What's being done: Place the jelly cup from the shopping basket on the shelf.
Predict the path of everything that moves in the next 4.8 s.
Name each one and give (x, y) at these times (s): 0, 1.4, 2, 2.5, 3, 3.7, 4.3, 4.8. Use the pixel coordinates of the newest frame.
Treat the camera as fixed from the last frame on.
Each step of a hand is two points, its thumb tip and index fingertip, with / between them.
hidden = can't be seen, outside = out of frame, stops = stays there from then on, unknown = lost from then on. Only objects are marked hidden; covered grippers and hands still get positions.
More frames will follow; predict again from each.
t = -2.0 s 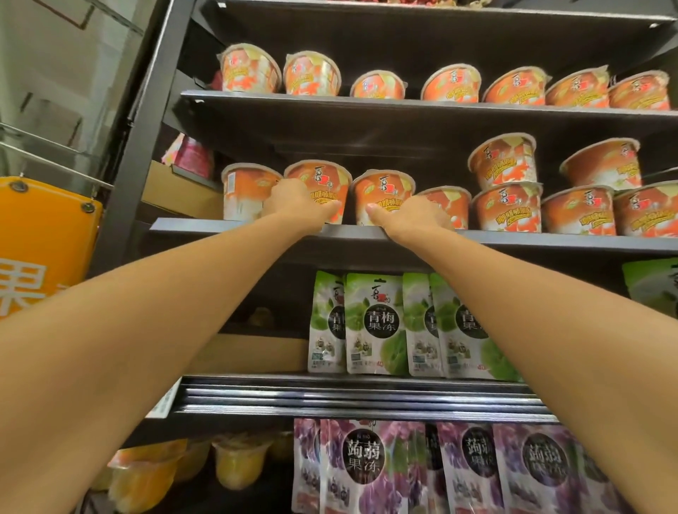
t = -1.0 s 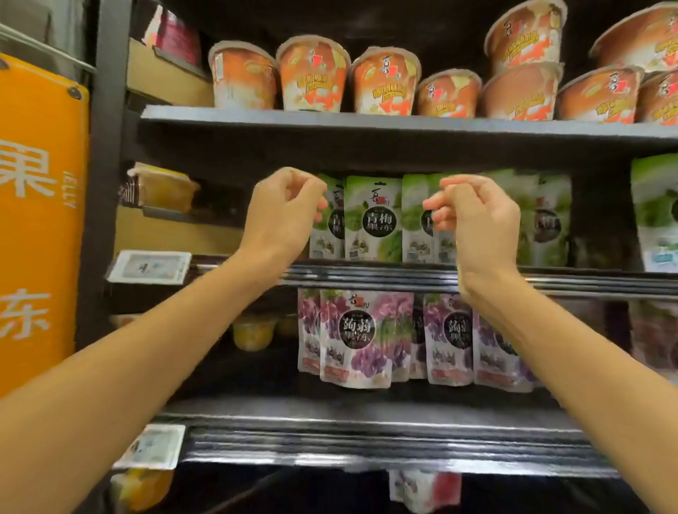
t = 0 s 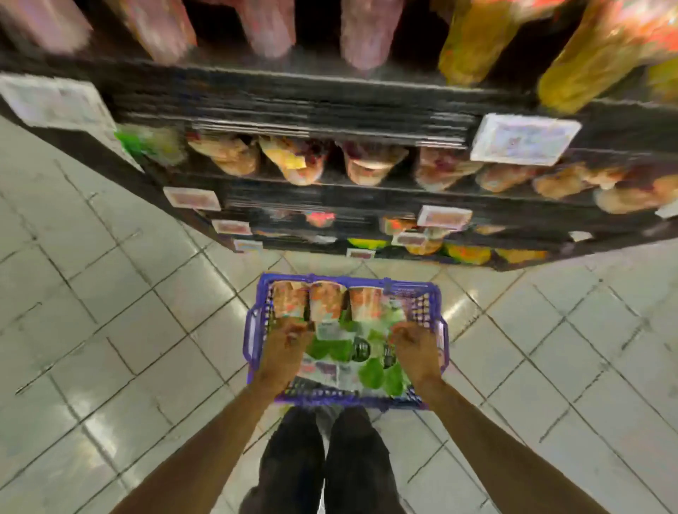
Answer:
orange jelly cup: (367, 304) (594, 176) hidden hidden hidden hidden hidden hidden
orange jelly cup: (326, 301) (243, 157) hidden hidden hidden hidden hidden hidden
left hand: (302, 337)/(310, 333) (293, 122)/(155, 83) unknown
right hand: (395, 335)/(388, 336) (568, 193)/(517, 146) unknown

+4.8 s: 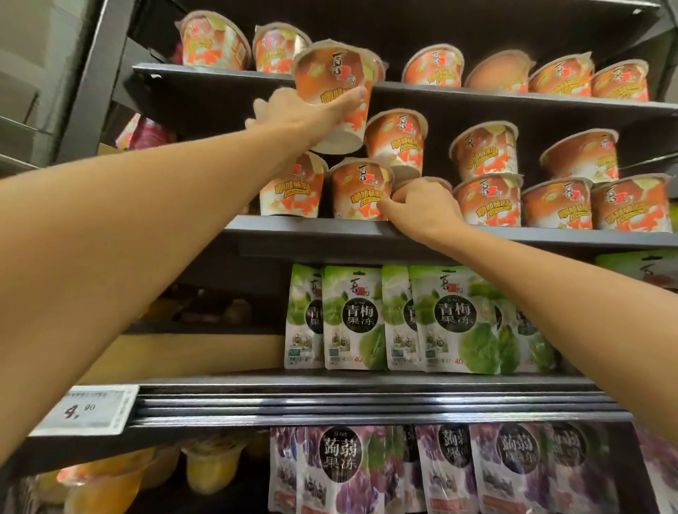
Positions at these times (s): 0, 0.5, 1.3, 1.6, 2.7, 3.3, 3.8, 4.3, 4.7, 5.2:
orange jelly cup: (335, 95) (328, 124) stops
orange jelly cup: hidden hidden hidden hidden hidden hidden hidden outside outside (221, 250)
left hand: (370, 82)/(307, 102) (349, 113)/(298, 124) (335, 203)/(323, 205) (395, 453)/(349, 494) unknown
right hand: (380, 196)/(397, 222) (378, 200)/(403, 224) (428, 176)/(430, 210) (442, 372)/(464, 431) unknown

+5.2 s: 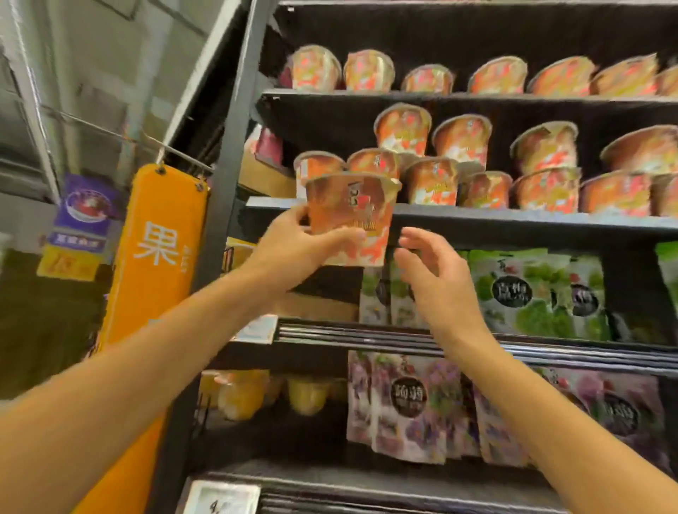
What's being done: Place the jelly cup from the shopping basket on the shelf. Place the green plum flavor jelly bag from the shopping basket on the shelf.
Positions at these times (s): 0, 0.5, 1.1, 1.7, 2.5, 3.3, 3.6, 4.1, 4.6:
orange jelly cup: (351, 217) (344, 122) (347, 119) (347, 127) hidden hidden hidden hidden hidden
left hand: (375, 238)/(340, 214) (356, 128)/(328, 134) (358, 119)/(330, 127) (354, 131)/(325, 132) outside unknown
right hand: (397, 246)/(400, 226) (387, 214)/(395, 203) (385, 211)/(393, 205) (388, 217)/(395, 206) outside unknown

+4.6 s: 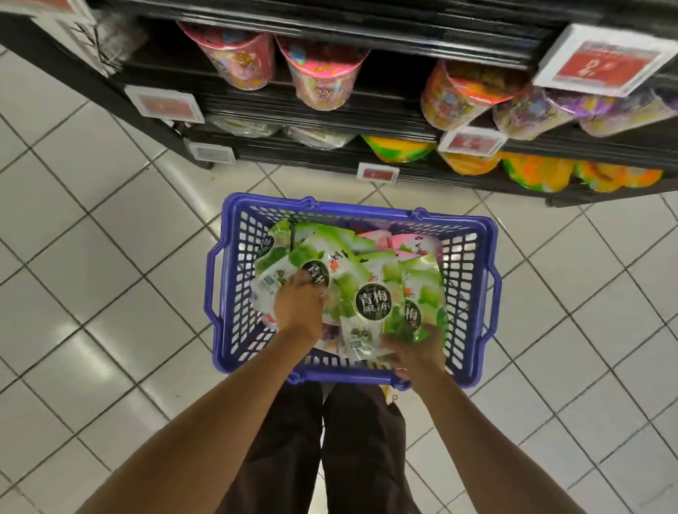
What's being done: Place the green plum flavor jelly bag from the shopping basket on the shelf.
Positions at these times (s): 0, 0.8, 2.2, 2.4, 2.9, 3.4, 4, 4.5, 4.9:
green plum jelly bag: (371, 303) (352, 307) hidden hidden hidden hidden hidden hidden hidden
green plum jelly bag: (302, 273) (313, 284) hidden hidden hidden hidden hidden hidden hidden
left hand: (319, 297)/(327, 288) (308, 307)/(283, 266) unknown
right hand: (377, 339)/(402, 330) (342, 346)/(374, 309) unknown

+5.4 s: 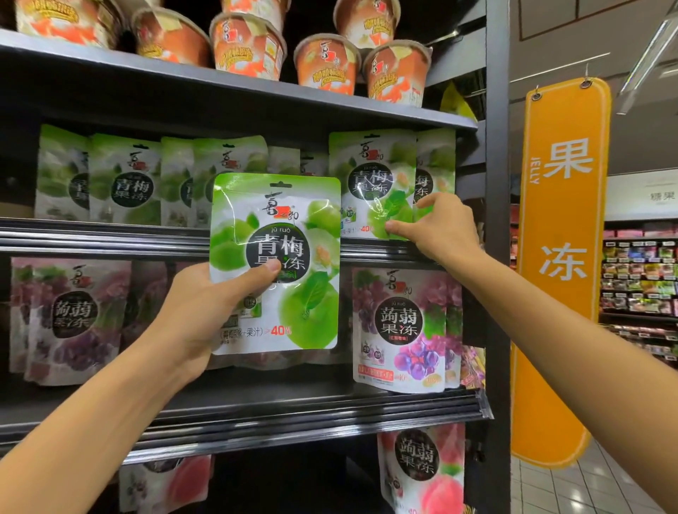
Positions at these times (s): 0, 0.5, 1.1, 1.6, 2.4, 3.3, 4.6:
green plum jelly bag: (372, 184) (394, 172) stops
green plum jelly bag: (275, 262) (313, 203) (320, 172) (328, 176) (331, 167) stops
left hand: (279, 270)/(281, 269) (318, 194)/(306, 214) (318, 223)/(322, 210) (327, 226)/(330, 214) (356, 233)/(354, 210) (363, 229)/(360, 211) unknown
right hand: (382, 218)/(416, 210) (330, 214)/(336, 212) (331, 192)/(341, 184) (374, 202)/(382, 196) (427, 223)/(431, 225) (428, 228)/(429, 240) outside

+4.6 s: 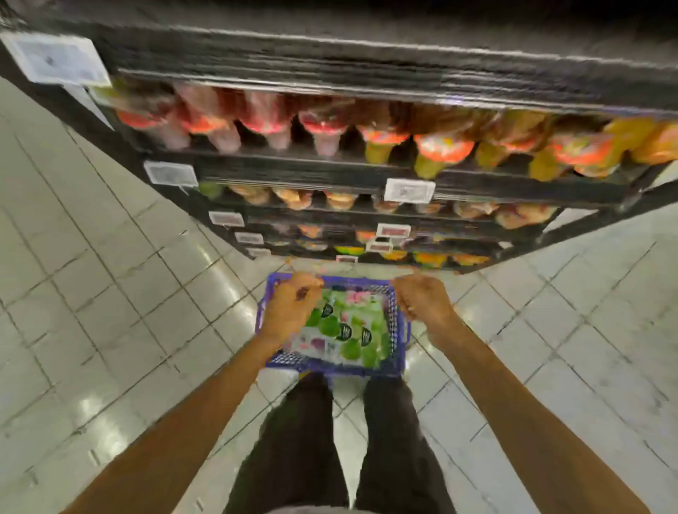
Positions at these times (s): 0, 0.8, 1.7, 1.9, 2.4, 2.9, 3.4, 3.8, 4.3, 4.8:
green plum jelly bag: (347, 338) (345, 332) (363, 336) (363, 339) (392, 301) outside hidden hidden hidden hidden
green plum jelly bag: (329, 318) (329, 316) (330, 336) (334, 338) (327, 278) outside hidden hidden hidden hidden
left hand: (314, 296)/(319, 292) (322, 329)/(321, 336) (334, 335)/(321, 342) (340, 345)/(332, 341) (323, 293)/(318, 278) (348, 58)/outside unknown
right hand: (395, 284)/(395, 292) (345, 340)/(354, 345) (360, 338)/(368, 342) (354, 340)/(369, 345) (381, 315)/(386, 302) outside unknown

